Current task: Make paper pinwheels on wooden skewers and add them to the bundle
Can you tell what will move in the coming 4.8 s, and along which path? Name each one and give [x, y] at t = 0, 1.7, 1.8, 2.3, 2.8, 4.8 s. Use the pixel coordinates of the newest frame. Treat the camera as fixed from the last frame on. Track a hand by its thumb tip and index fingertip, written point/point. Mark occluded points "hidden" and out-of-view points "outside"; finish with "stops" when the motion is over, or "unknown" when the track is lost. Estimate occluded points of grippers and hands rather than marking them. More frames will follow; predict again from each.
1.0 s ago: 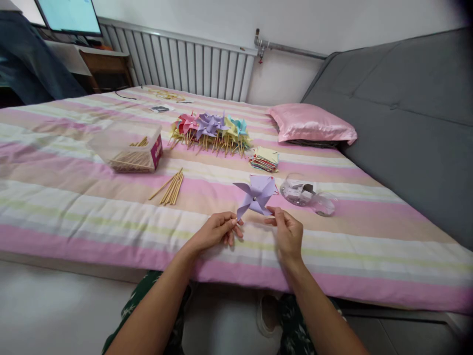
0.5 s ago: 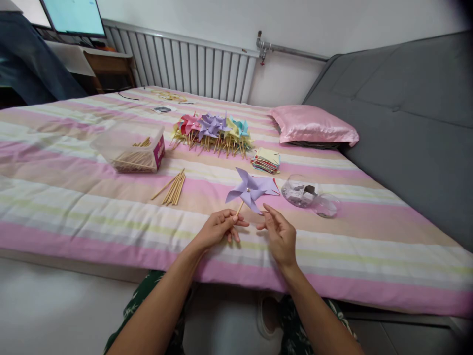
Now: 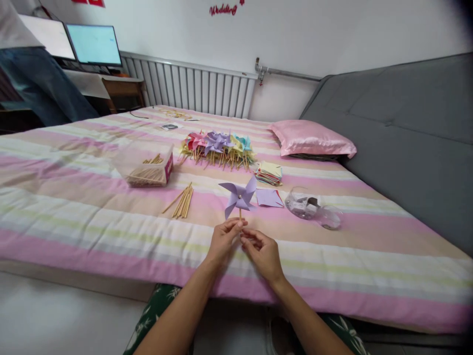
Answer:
purple paper pinwheel on a wooden skewer: [240, 197] [237, 146] [237, 146] [231, 143] [233, 146] [245, 166]
left hand: [244, 223]/[247, 224] [232, 222]/[235, 224] stops
right hand: [242, 238]/[241, 231] [237, 165]/[238, 168] [238, 162]/[240, 164] [232, 157]/[235, 158] [233, 162]/[236, 163] [227, 163]/[230, 164]

